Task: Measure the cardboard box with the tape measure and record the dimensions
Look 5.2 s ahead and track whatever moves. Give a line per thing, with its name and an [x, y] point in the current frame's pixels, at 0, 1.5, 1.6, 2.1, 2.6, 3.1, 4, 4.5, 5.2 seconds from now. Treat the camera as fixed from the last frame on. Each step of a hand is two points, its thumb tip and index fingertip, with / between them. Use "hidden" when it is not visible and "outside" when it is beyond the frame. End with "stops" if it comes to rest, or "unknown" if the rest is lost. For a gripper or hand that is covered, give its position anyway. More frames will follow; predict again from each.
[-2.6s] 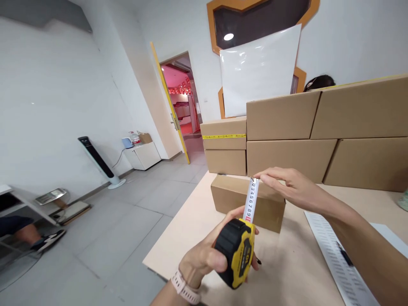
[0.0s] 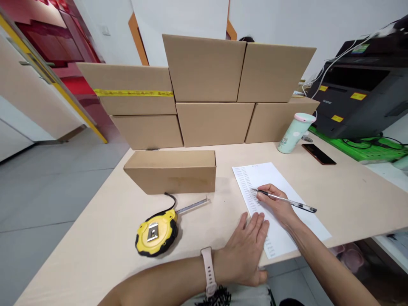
black and clear pen: [284, 200] [290, 197] [290, 198] [290, 197] [291, 198] [291, 198] [292, 198] [292, 198] [297, 197]
left hand: [273, 282]/[270, 224] [270, 269]/[268, 225] [271, 269]/[267, 224] [271, 268]/[267, 224] [270, 268]/[267, 224] [271, 268]/[268, 224] [273, 269]/[268, 225] unknown
right hand: [257, 193]/[259, 191] [262, 200]/[271, 207] [262, 200]/[272, 207] [262, 200]/[272, 207] [263, 199]/[273, 207] [264, 198]/[274, 206] [264, 199]/[274, 206] [266, 199]/[275, 205] [267, 195]/[276, 203]

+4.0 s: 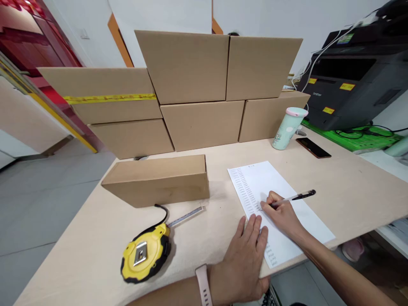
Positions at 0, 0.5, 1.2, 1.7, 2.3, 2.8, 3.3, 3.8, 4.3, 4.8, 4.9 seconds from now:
yellow and black tape measure: [145, 253] [145, 253] [145, 253] [145, 253] [150, 257] outside outside outside outside [13, 258] [8, 261]
small flat cardboard box with shipping label: [159, 180] [159, 180] [159, 180] [159, 180] [159, 180] [163, 193] [163, 240] [169, 238] stops
black and clear pen: [291, 199] [291, 199] [295, 198] [273, 212] [269, 212] stops
right hand: [262, 202]/[273, 209] [263, 202]/[273, 208] [265, 197]/[275, 206] [281, 199]/[266, 188] [257, 200]/[251, 187] [159, 185]/[164, 161] [200, 254]/[163, 273] [202, 289]/[198, 255] [218, 202]/[216, 197] [211, 205]/[210, 202] [212, 205]/[210, 203]

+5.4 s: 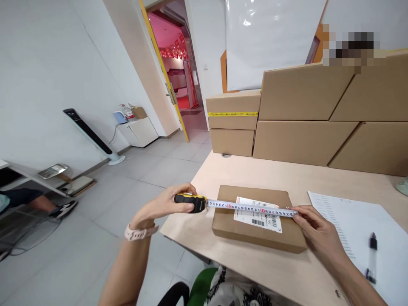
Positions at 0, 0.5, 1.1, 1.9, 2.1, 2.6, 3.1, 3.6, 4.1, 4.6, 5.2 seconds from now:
yellow and black tape measure: [191, 202] [195, 200] [194, 196] [193, 199] [194, 199] [193, 198] [193, 198] [193, 198] [198, 223] [260, 303] [265, 298]
left hand: [195, 207]/[196, 199] [196, 194]/[199, 197] [195, 188]/[199, 192] [194, 189]/[198, 193] [195, 189]/[198, 194] [194, 189]/[197, 194] [194, 189]/[197, 193] [194, 189]/[197, 193] [195, 226]/[208, 205] outside/[283, 277] outside/[273, 259]
right hand: [294, 215]/[290, 211] [301, 213]/[292, 206] [296, 217]/[290, 212] [296, 217]/[291, 213] [296, 217]/[291, 213] [296, 216]/[292, 212] [295, 216]/[292, 212] [294, 215]/[292, 212] [323, 207]/[321, 203] [288, 179]/[284, 175] [254, 188]/[250, 188]

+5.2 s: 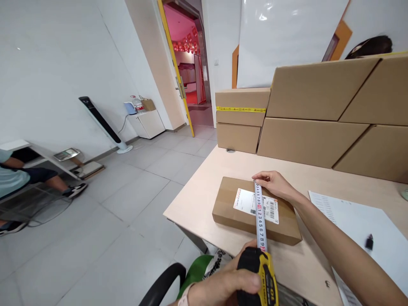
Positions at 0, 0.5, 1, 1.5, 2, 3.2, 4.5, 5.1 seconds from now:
yellow and black tape measure: [257, 277] [254, 277] [253, 277] [253, 278] [253, 278] [208, 234] [235, 249] [235, 248]
small flat cardboard box with shipping label: [255, 210] [255, 210] [255, 210] [255, 210] [255, 210] [255, 210] [265, 192] [265, 192]
left hand: [258, 287]/[268, 243] [254, 289]/[265, 240] [260, 288]/[265, 242] [263, 290]/[265, 244] [262, 291]/[264, 243] [209, 237]/[208, 210] [231, 253]/[254, 229] [239, 261]/[257, 243]
right hand: [255, 181]/[251, 181] [256, 182]/[256, 185] [257, 183]/[259, 185] [257, 184]/[259, 186] [257, 184]/[259, 186] [302, 249]/[297, 222] [332, 183]/[310, 175] [284, 166]/[269, 173]

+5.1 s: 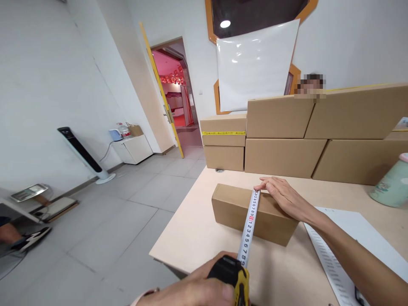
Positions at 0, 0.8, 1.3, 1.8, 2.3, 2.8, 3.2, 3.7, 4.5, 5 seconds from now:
yellow and black tape measure: [229, 281] [243, 268] [243, 251] [243, 247] [243, 247] [238, 281] [228, 264] [227, 251] stops
small flat cardboard box with shipping label: [254, 214] [254, 214] [254, 214] [254, 214] [254, 214] [254, 214] [254, 214] [254, 214] [258, 195] [254, 205]
left hand: [230, 296]/[250, 271] [228, 244]/[252, 235] [228, 230]/[255, 224] [227, 224]/[255, 225] [229, 222]/[256, 223] outside/[257, 246] [223, 291]/[245, 246] [220, 271]/[239, 237] [225, 191]/[228, 189] [229, 217]/[221, 196]
right hand: [266, 184]/[256, 191] [268, 183]/[263, 193] [269, 184]/[263, 193] [268, 181]/[260, 193] [268, 181]/[261, 193] [309, 255]/[300, 240] [320, 285]/[313, 278] [327, 263]/[322, 256] [303, 194]/[291, 186] [306, 215]/[305, 212]

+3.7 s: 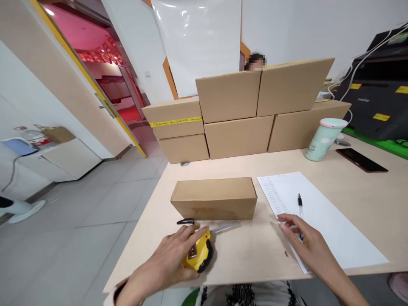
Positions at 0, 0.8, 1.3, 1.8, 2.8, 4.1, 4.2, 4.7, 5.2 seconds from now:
small flat cardboard box with shipping label: [214, 199] [221, 184] [220, 194] stops
black and clear pen: [300, 214] [300, 214] [300, 214] [297, 213] [313, 204] [317, 206] stops
left hand: [192, 277]/[209, 232] [185, 190]/[190, 186] [192, 218]/[182, 197] outside/[310, 249] [303, 266]/[302, 237] [311, 270]/[303, 235] [310, 270]/[302, 235] stops
right hand: [282, 226]/[278, 221] [259, 172]/[249, 167] [263, 190]/[263, 187] [296, 211]/[293, 208] [286, 205]/[292, 209] [292, 210]/[300, 217] stops

